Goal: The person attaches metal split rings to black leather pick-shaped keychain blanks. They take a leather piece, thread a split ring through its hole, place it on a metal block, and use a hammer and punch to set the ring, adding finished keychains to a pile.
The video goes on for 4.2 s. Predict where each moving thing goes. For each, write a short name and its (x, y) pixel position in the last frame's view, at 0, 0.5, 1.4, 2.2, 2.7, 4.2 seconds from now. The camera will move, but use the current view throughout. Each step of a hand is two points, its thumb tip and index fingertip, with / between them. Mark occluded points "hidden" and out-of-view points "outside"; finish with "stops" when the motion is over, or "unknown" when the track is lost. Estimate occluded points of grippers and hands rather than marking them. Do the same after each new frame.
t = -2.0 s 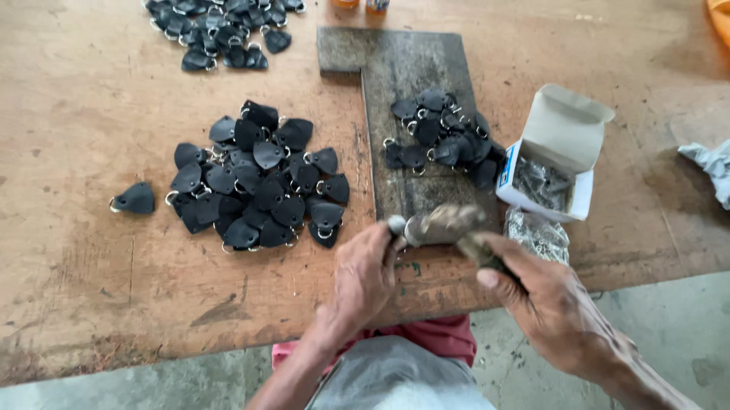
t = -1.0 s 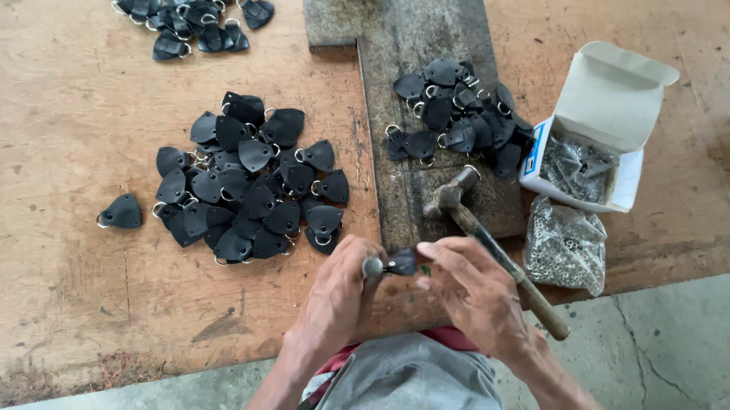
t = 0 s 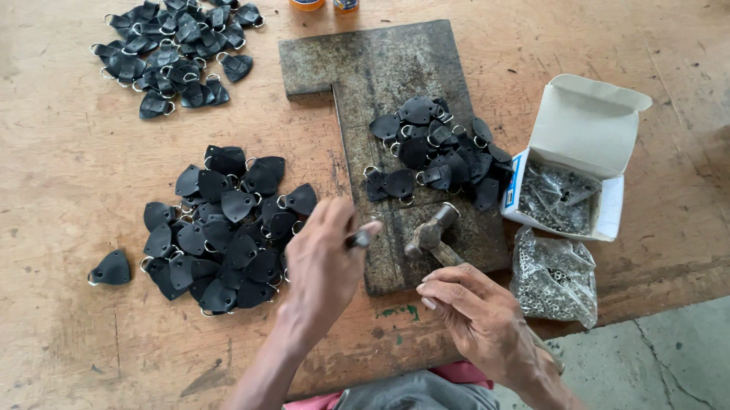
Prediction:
metal punch: (357, 240) (400, 209) (481, 302) (476, 308) hidden (448, 264)
black leather keychain piece with ring: (339, 279) (302, 265) stops
black leather keychain piece with ring: (399, 183) (420, 200) (537, 287) (529, 297) (531, 302) (499, 241)
left hand: (370, 228)/(348, 230) (400, 213)/(408, 191) (473, 296)/(505, 281) (470, 313)/(499, 289) (505, 329)/(510, 289) (479, 267)/(469, 256)
right hand: (427, 302)/(423, 288) (463, 301)/(465, 282) (537, 293)/(539, 284) (525, 305)/(524, 296) (501, 312)/(517, 282) (494, 262)/(498, 252)

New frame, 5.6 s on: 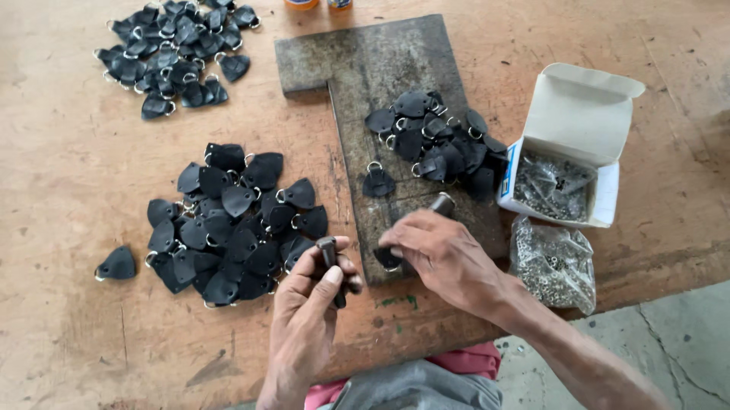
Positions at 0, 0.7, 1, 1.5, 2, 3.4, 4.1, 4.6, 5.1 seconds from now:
ball-peen hammer: (441, 207) (441, 207) (441, 207) (441, 207) (441, 207) (474, 288) (473, 250) (481, 282) (481, 282)
metal punch: (332, 270) (322, 274) (312, 274) (349, 262) (376, 250) (398, 258) (352, 247) (372, 196) (355, 192)
black leather keychain piece with ring: (388, 257) (385, 255) (379, 242) (393, 265) (395, 267) hidden (288, 255) hidden hidden
black leather keychain piece with ring: (378, 182) (378, 182) (378, 182) (378, 182) (378, 182) (378, 182) (378, 182) (384, 189) (379, 209)
left hand: (335, 271)/(343, 247) (322, 276)/(327, 260) (318, 282)/(316, 260) (364, 276)/(362, 253) (387, 263)/(383, 245) (399, 264)/(400, 248) (360, 260)/(349, 248) (370, 207)/(369, 182) (370, 206)/(357, 186)
right hand: (399, 253)/(383, 241) (388, 267)/(380, 237) (386, 264)/(376, 223) (396, 286)/(380, 237) (410, 274)/(396, 232) (480, 319)/(466, 279) (454, 255)/(449, 216) unknown

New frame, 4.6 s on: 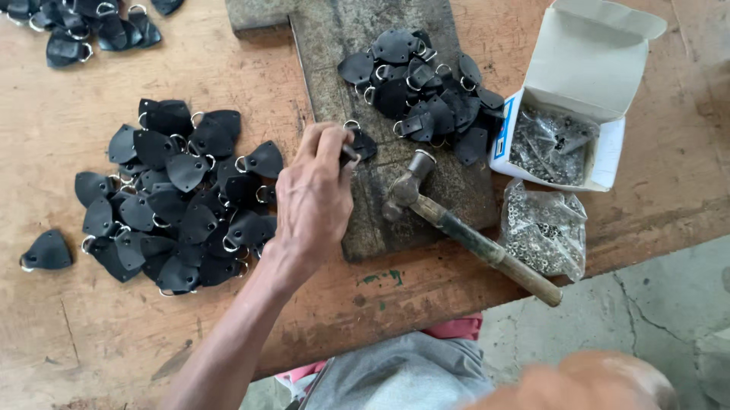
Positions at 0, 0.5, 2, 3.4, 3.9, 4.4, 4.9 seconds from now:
metal punch: (348, 153) (329, 147) (424, 233) (450, 239) (440, 207) (436, 202) (433, 199)
black leather keychain piece with ring: (362, 143) (362, 166) (489, 237) (522, 220) (516, 189) (509, 184) (504, 180)
left hand: (347, 165)/(344, 135) (346, 164)/(330, 141) (443, 244)/(452, 230) (463, 232)/(474, 214) (472, 211)/(466, 200) (469, 207)/(461, 198) (467, 205)/(458, 196)

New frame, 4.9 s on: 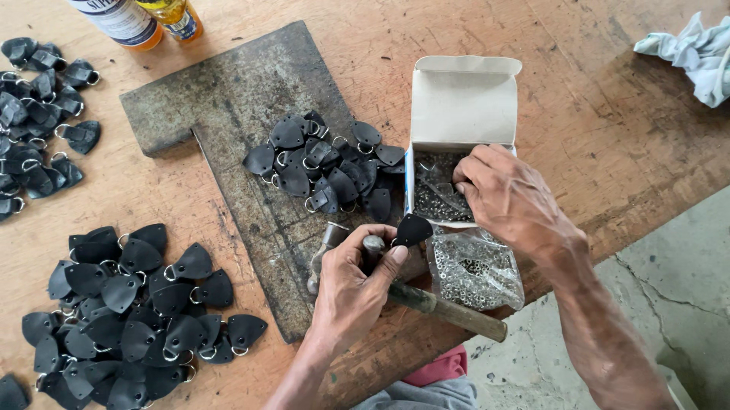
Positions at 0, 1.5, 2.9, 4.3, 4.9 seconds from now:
ball-peen hammer: (405, 295) (405, 295) (405, 295) (378, 252) (432, 260)
metal punch: (372, 251) (365, 286) (244, 321) (315, 279) (332, 271)
black leather keychain piece with ring: (412, 230) (403, 263) (328, 279) (222, 303) (222, 303)
left hand: (403, 249)/(397, 241) (395, 279)/(386, 273) (256, 322)/(257, 304) (323, 289)/(314, 275) (333, 283)/(321, 263)
right hand: (462, 186)/(464, 183) (415, 272)/(418, 250) (328, 305)/(298, 258) (379, 252)/(390, 214) (462, 269)/(453, 255)

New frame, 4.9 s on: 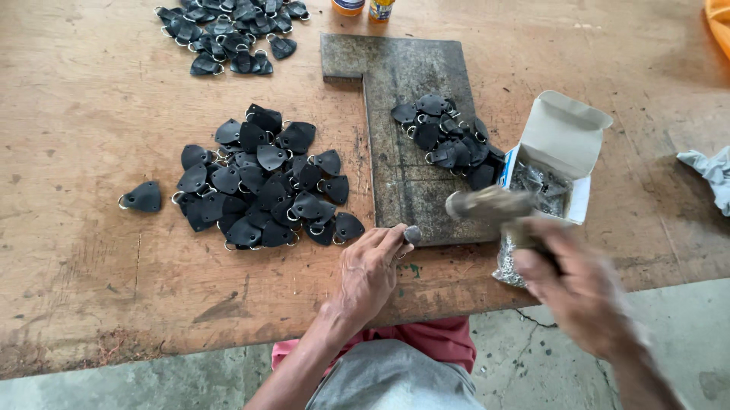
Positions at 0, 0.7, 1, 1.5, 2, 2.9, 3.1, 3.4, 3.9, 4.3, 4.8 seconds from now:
ball-peen hammer: (527, 233) (501, 239) (469, 253) (429, 239) (454, 273) stops
metal punch: (411, 236) (364, 214) (392, 240) (366, 208) (424, 177) (447, 253) (444, 256) (450, 271) (457, 286) (455, 286) (446, 265)
black leather keychain piece with ring: (443, 156) (443, 156) (443, 156) (443, 156) (441, 168) (508, 245) (505, 250) (512, 263) (514, 279) (512, 278) (507, 246)
left hand: (406, 247)/(406, 226) (377, 228)/(376, 221) (403, 255)/(387, 230) (386, 206)/(374, 199) (428, 186)/(418, 168) (469, 265)/(468, 251) (464, 272)/(465, 255) (460, 275)/(477, 263) (452, 287)/(483, 273) (451, 285)/(481, 273) (463, 267)/(465, 256)
right hand: (531, 261)/(518, 254) (488, 262)/(484, 223) (449, 259)/(448, 217) (414, 267)/(420, 225) (522, 280)/(522, 273) (505, 280)/(508, 270) (503, 280)/(505, 276) (514, 278)/(513, 270) (488, 293)/(490, 284) (479, 284)/(478, 279) (521, 250)/(519, 242)

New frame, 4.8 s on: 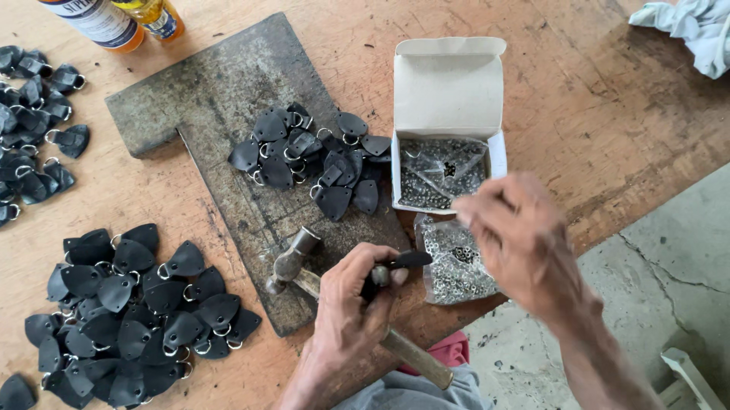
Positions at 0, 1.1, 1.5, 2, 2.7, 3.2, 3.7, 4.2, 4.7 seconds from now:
ball-peen hammer: (354, 317) (354, 317) (354, 317) (354, 317) (354, 317) (362, 255) (395, 257) stops
metal punch: (376, 279) (362, 252) (361, 250) (354, 274) (339, 335) (301, 317) (262, 315) (250, 309) (295, 280)
black leather keychain piece with ring: (412, 260) (392, 229) (392, 229) (375, 251) (357, 314) (311, 296) (299, 302) (298, 303) (305, 300)
left hand: (398, 272)/(395, 259) (392, 248)/(387, 235) (392, 245)/(387, 234) (388, 271)/(383, 259) (377, 325)/(359, 309) (328, 297)/(328, 295) (281, 319)/(258, 287) (263, 311)/(266, 296) (314, 289)/(310, 277)
right hand: (459, 220)/(454, 210) (448, 174)/(452, 171) (419, 243)/(416, 238) (405, 259)/(393, 255) (381, 307)/(373, 285) (370, 260)/(370, 232) (316, 289)/(324, 271) (330, 308)/(318, 275) (336, 285)/(324, 260)

